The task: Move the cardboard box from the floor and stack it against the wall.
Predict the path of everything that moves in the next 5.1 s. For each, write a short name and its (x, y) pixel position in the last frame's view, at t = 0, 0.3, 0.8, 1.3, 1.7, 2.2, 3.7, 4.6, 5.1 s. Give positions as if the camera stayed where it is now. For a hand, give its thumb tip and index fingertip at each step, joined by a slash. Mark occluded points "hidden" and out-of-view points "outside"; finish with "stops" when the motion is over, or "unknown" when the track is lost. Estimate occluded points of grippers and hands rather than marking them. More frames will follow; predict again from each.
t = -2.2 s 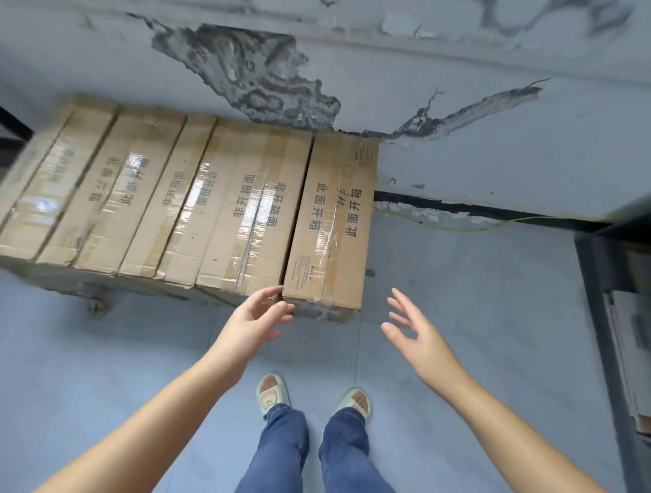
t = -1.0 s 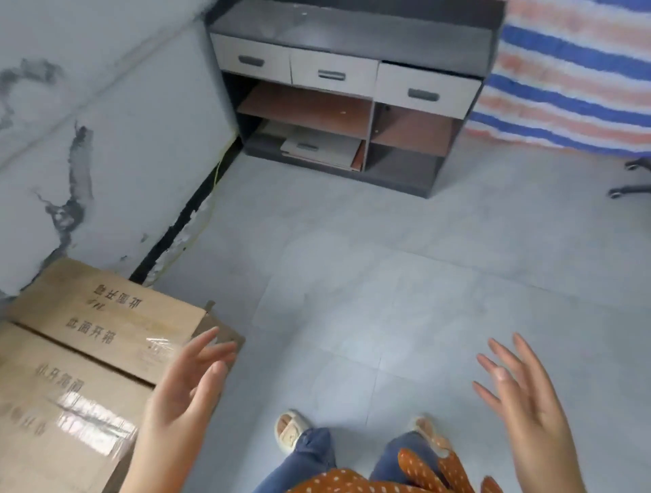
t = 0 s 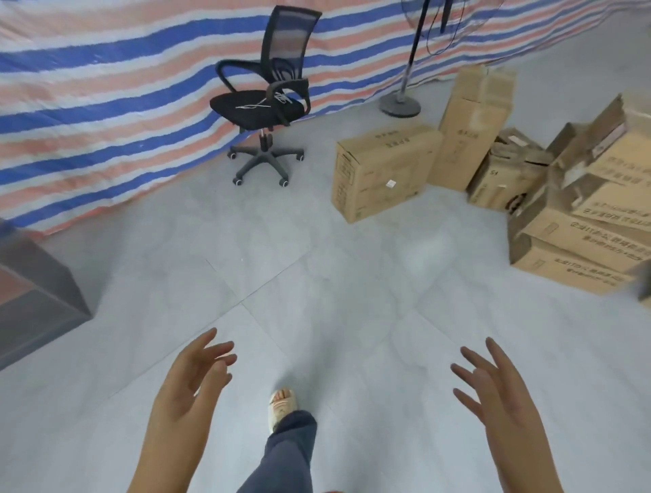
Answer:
long narrow cardboard box with black print: (384, 170) (384, 170) (384, 170) (384, 170) (384, 170) (384, 170) (361, 115) (310, 149) (236, 277)
left hand: (226, 370)/(226, 333) (228, 192)/(230, 175) (286, 118)/(291, 105) (321, 90)/(322, 82) (337, 59)/(335, 66) (346, 134)/(343, 136) (343, 59)/(344, 53) (324, 104)/(318, 97) (297, 254)/(280, 245)
right hand: (494, 393)/(485, 332) (402, 215)/(419, 207) (411, 113)/(418, 127) (410, 74)/(415, 91) (395, 78)/(401, 90) (368, 155)/(378, 164) (380, 67)/(383, 66) (354, 87)/(346, 84) (287, 193)/(269, 193)

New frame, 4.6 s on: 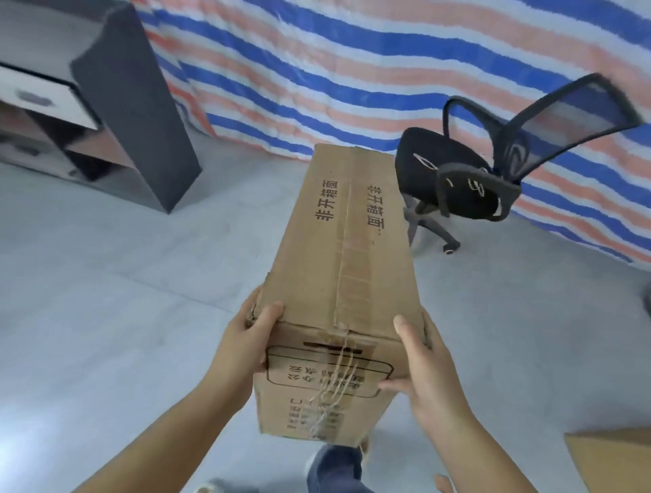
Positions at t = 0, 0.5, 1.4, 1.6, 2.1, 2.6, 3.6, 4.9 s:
long narrow cardboard box with black print: (341, 290) outside outside outside outside outside outside outside
left hand: (274, 302)/(282, 282) outside outside outside outside outside outside outside
right hand: (395, 315)/(399, 295) outside outside outside outside outside outside outside

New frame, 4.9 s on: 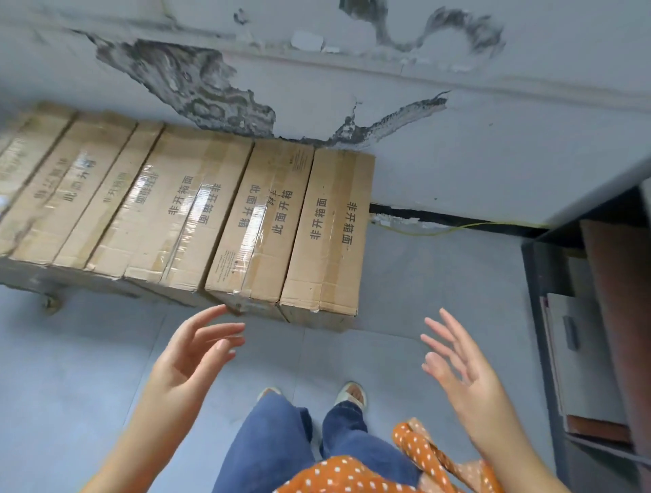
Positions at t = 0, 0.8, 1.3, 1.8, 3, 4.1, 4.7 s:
left hand: (232, 342)/(236, 309) (230, 461)/(283, 404) unknown
right hand: (437, 365)/(436, 308) outside unknown

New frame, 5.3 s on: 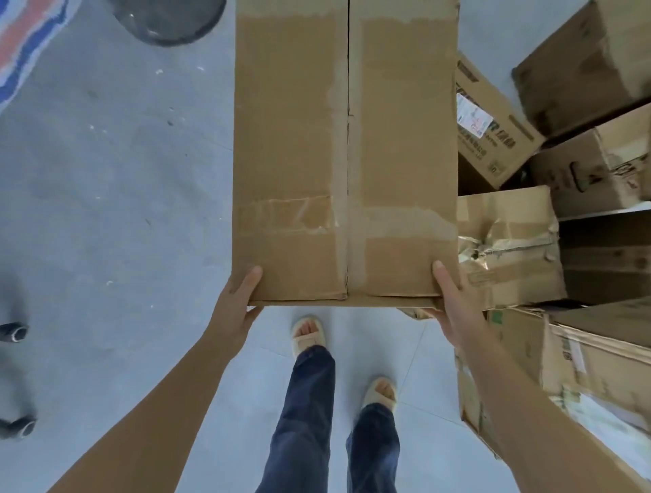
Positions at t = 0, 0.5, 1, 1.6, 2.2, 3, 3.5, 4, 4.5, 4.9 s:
tall cardboard box with torn tape marks: (346, 158) (321, 133) (250, 251) outside hidden outside hidden hidden outside outside
left hand: (260, 266)/(258, 257) (186, 211)/(183, 202) outside unknown
right hand: (428, 256)/(426, 254) (456, 206)/(450, 199) outside/(603, 489) unknown

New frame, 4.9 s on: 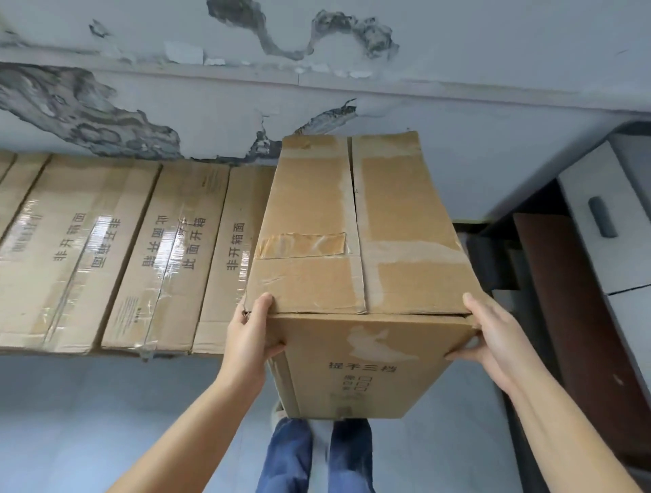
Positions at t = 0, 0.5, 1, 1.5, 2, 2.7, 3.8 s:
tall cardboard box with torn tape marks: (358, 274) (357, 241) (353, 218) (356, 230) (352, 241) (352, 241) hidden
left hand: (270, 297)/(269, 290) (296, 322)/(293, 316) (298, 284)/(294, 289) (302, 307)/(294, 312) (301, 378)/(305, 343) (252, 433)/(292, 380) unknown
right hand: (463, 296)/(451, 294) (423, 301)/(422, 300) (412, 277)/(419, 270) (413, 299)/(418, 290) (498, 388)/(494, 326) outside unknown

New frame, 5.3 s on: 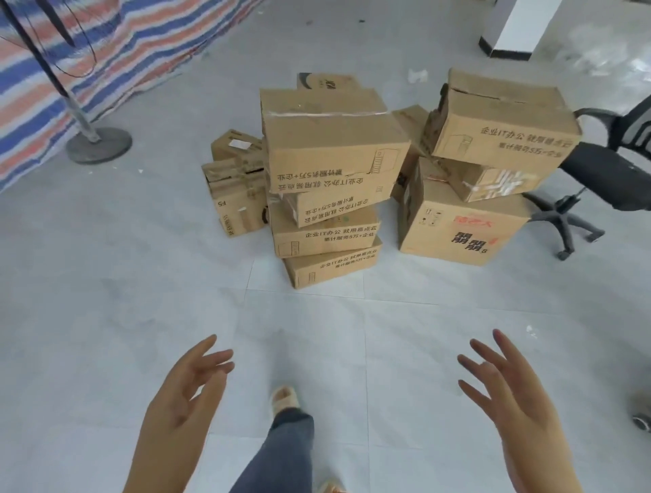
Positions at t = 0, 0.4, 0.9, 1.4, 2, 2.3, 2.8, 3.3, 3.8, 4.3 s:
wide flat cardboard box with white tape: (331, 140) (331, 140) (331, 140) (324, 139) (326, 131) (308, 138) (307, 222) (371, 377) outside outside
left hand: (229, 369)/(225, 343) (278, 165)/(281, 149) (298, 123)/(294, 119) (278, 136)/(271, 143) (276, 115)/(273, 127) (279, 143)/(278, 158) (355, 258)/(352, 274) outside outside unknown
right hand: (479, 362)/(491, 330) (448, 152)/(449, 160) (428, 112)/(427, 111) (396, 131)/(399, 136) (401, 107)/(396, 110) (384, 102)/(377, 108) (337, 136)/(331, 146) (346, 229)/(354, 243) (241, 469)/(263, 489) outside

